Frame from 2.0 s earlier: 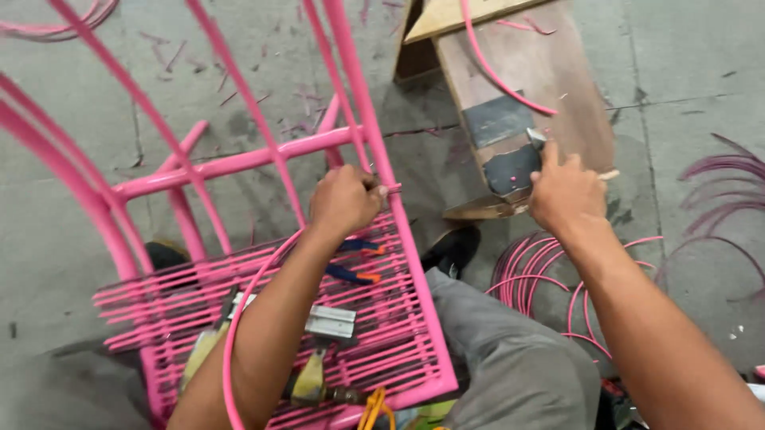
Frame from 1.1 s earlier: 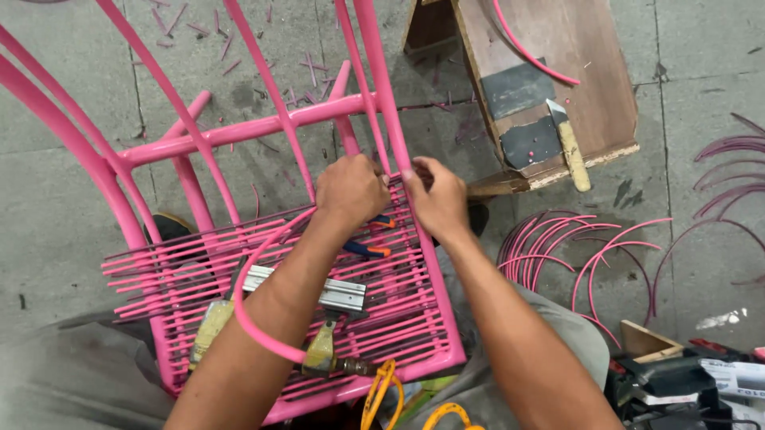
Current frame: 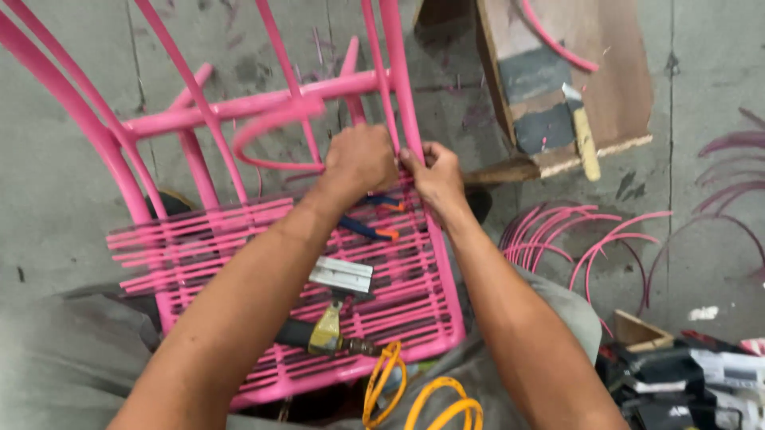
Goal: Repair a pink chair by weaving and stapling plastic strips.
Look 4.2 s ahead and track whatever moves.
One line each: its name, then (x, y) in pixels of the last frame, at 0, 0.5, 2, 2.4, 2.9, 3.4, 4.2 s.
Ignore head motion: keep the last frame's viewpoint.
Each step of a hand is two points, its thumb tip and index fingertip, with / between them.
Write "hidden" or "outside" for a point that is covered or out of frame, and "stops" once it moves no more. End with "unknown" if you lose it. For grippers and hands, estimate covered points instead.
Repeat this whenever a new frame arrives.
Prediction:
yellow pneumatic staple gun with hose: (301, 325) (293, 330) (440, 175) (443, 175) (444, 170) (450, 170) (512, 204)
pink plastic strip: (239, 146) (252, 125) (252, 113) (253, 114) (243, 107) (230, 109) (238, 97)
right hand: (404, 152)/(406, 153) (303, 332)/(305, 283) (433, 204)/(435, 215) (435, 205)/(436, 209) (435, 204)/(435, 208) (441, 203)/(442, 210) (498, 224)/(497, 212)

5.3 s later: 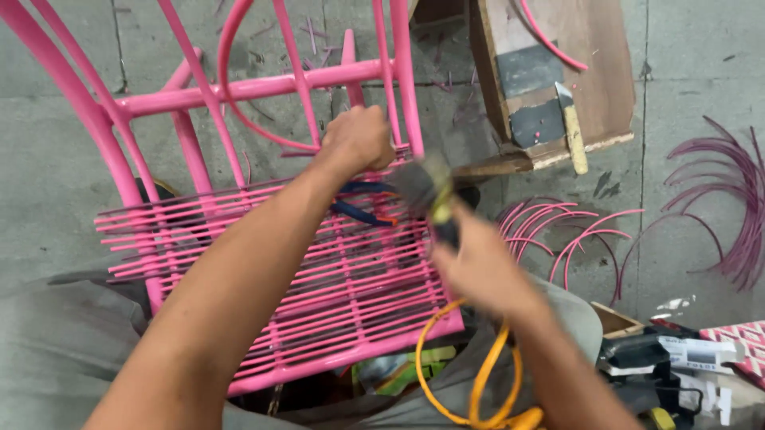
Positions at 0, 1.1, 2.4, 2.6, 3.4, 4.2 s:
yellow pneumatic staple gun with hose: (433, 201) (381, 287) stops
pink plastic strip: (224, 78) (349, 107) (359, 119) (350, 117) (370, 65) (405, 40)
thin dark purple plastic strip: (298, 154) (530, 172) (514, 183) (498, 208) (511, 260) (499, 246)
left hand: (376, 143)/(372, 132) (527, 166)/(517, 177) (521, 154)/(512, 154) (526, 154)/(516, 151) (515, 157)/(511, 151) (519, 164)/(509, 152)
right hand: (435, 246)/(430, 204) (553, 182)/(543, 174) (559, 168)/(559, 169) (555, 166)/(552, 167) (537, 150)/(514, 175) (526, 151)/(518, 169)

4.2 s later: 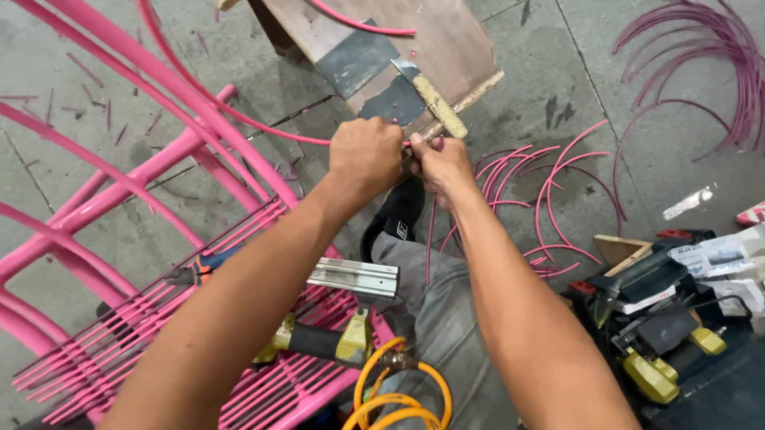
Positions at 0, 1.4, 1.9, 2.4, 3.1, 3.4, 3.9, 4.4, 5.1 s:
pink plastic strip: (221, 107) outside outside outside outside outside outside outside (150, 360)
thin dark purple plastic strip: (430, 239) hidden outside outside hidden hidden hidden hidden hidden
left hand: (400, 158)/(388, 151) outside outside outside outside outside outside outside/(225, 416) (249, 229)/(253, 227)
right hand: (414, 137)/(415, 158) outside outside outside outside outside outside (259, 390)/(256, 376) (273, 355)/(271, 341)

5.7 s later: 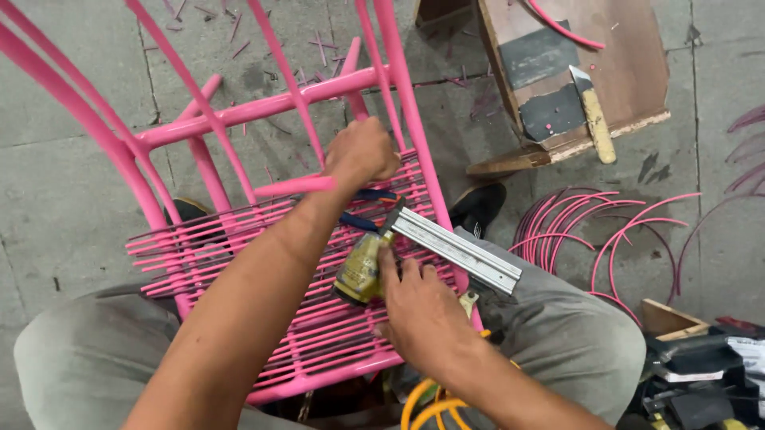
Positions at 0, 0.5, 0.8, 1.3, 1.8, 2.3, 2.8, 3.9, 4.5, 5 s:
yellow pneumatic staple gun with hose: (394, 269) (420, 253) (463, 169) (446, 157) (445, 158) (439, 158) (448, 166) (485, 203) (401, 260) (503, 217)
pink plastic strip: (281, 189) (284, 163) (289, 155) (287, 117) (287, 111) (277, 107) (267, 116) (191, 172) (170, 174) (157, 129)
thin dark purple plastic strip: hidden hidden (304, 174) (307, 161) (306, 164) (306, 163) hidden (231, 194) (203, 198) (378, 166)
left hand: (384, 156)/(378, 148) (374, 164)/(378, 147) (378, 157)/(374, 131) (378, 152)/(376, 140) (378, 157)/(376, 141) (375, 156)/(375, 141) (383, 158)/(379, 144) (326, 170)/(317, 168) (299, 179)/(299, 175) (370, 167)/(386, 159)
right hand: (381, 333)/(388, 241) (426, 300)/(430, 236) (492, 134)/(457, 199) (479, 125)/(446, 191) (473, 125)/(440, 183) (466, 127)/(439, 193) (480, 121)/(450, 189) (555, 181)/(482, 233) (395, 293)/(395, 268) (562, 203)/(494, 248)

